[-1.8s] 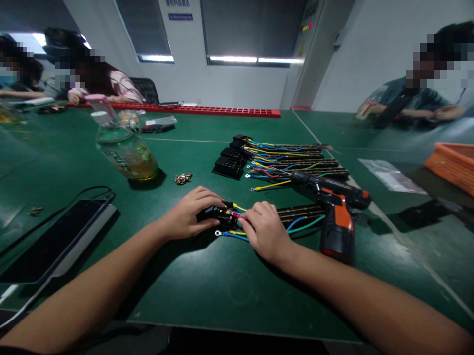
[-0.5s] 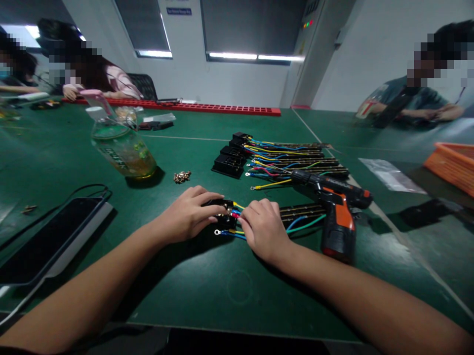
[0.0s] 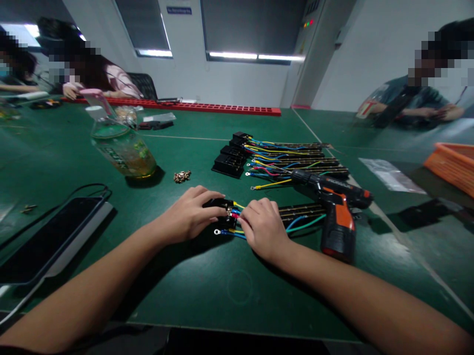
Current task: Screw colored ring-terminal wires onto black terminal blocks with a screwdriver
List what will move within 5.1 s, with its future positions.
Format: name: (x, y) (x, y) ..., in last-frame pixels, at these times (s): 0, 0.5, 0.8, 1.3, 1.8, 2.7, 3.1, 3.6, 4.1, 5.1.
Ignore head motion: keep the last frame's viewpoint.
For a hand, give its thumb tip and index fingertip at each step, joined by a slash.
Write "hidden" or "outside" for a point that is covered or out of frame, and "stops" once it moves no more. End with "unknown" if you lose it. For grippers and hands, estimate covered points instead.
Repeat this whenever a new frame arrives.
right hand: (239, 217)/(242, 221) (240, 218)/(242, 221) (240, 219)/(242, 221) (239, 218)/(242, 220) (240, 220)/(241, 220) (242, 220)/(243, 221) (243, 220)/(245, 221) (244, 219)/(244, 221) (248, 221)/(246, 221) (324, 211)/(320, 205)

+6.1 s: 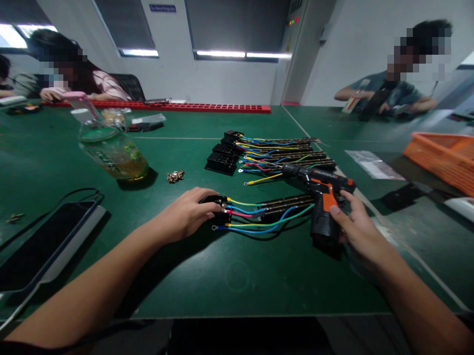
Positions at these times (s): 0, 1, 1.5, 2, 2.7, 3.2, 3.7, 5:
black and orange cordless screwdriver: (326, 193) (323, 193) (323, 192) (325, 194) (343, 191) (371, 194) (391, 186) hidden
right hand: (325, 204)/(339, 192) (318, 200)/(325, 197) (318, 200)/(325, 196) (322, 201)/(329, 198) (349, 206)/(331, 202) (381, 201)/(345, 191) (411, 177)/(365, 158) (351, 100)/(297, 139)

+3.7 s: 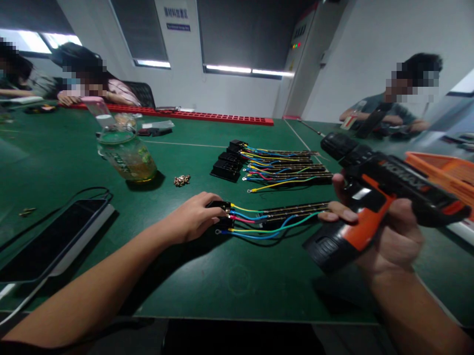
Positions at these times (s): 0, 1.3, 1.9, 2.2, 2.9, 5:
black and orange cordless screwdriver: (374, 197) (349, 155) (310, 168) (303, 175) (287, 193) (269, 174)
left hand: (216, 217)/(225, 216) (216, 217)/(225, 217) (216, 216)/(225, 217) (216, 217)/(225, 217) (216, 217)/(225, 217) (219, 219)/(224, 206)
right hand: (396, 192)/(359, 174) (345, 127)/(300, 155) (309, 147)/(282, 164) unknown

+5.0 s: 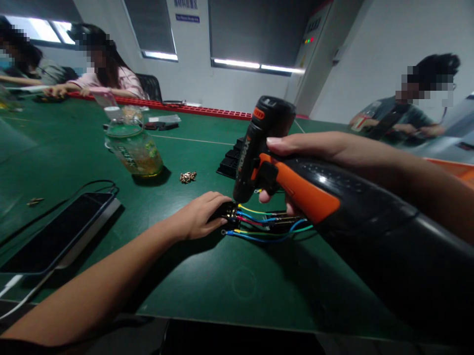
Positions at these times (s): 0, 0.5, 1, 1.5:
black and orange cordless screwdriver: (289, 177) (293, 182) (293, 187) (292, 188)
right hand: (262, 143)/(244, 161) (253, 149)/(234, 169) (258, 154)/(240, 178) (254, 155)/(245, 189)

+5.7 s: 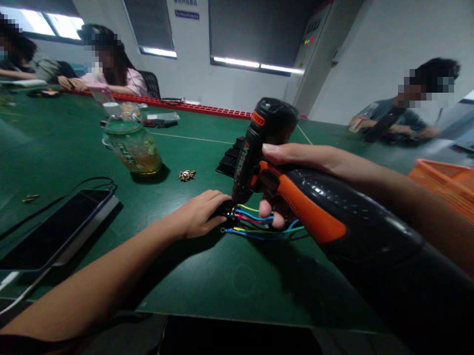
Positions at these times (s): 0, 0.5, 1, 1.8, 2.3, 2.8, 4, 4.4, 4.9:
black and orange cordless screwdriver: (293, 185) (291, 193) (291, 187) (364, 193) (371, 197) (356, 197) (326, 193) stops
right hand: (253, 150)/(244, 180) (256, 165)/(257, 166) (255, 158)/(254, 163) (338, 169)/(318, 159) (373, 191)/(350, 172) (354, 183)/(335, 173) (342, 186)/(324, 180) (336, 186)/(322, 181) (333, 186)/(319, 182)

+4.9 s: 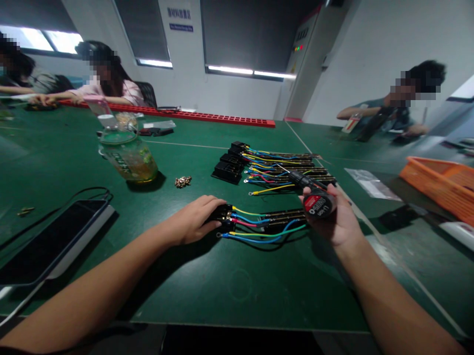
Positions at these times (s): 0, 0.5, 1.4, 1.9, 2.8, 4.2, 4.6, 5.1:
black and orange cordless screwdriver: (317, 195) (318, 193) (319, 201) (319, 204) (318, 208) stops
right hand: (325, 187)/(312, 183) (333, 186)/(313, 183) (320, 206)/(333, 191) unknown

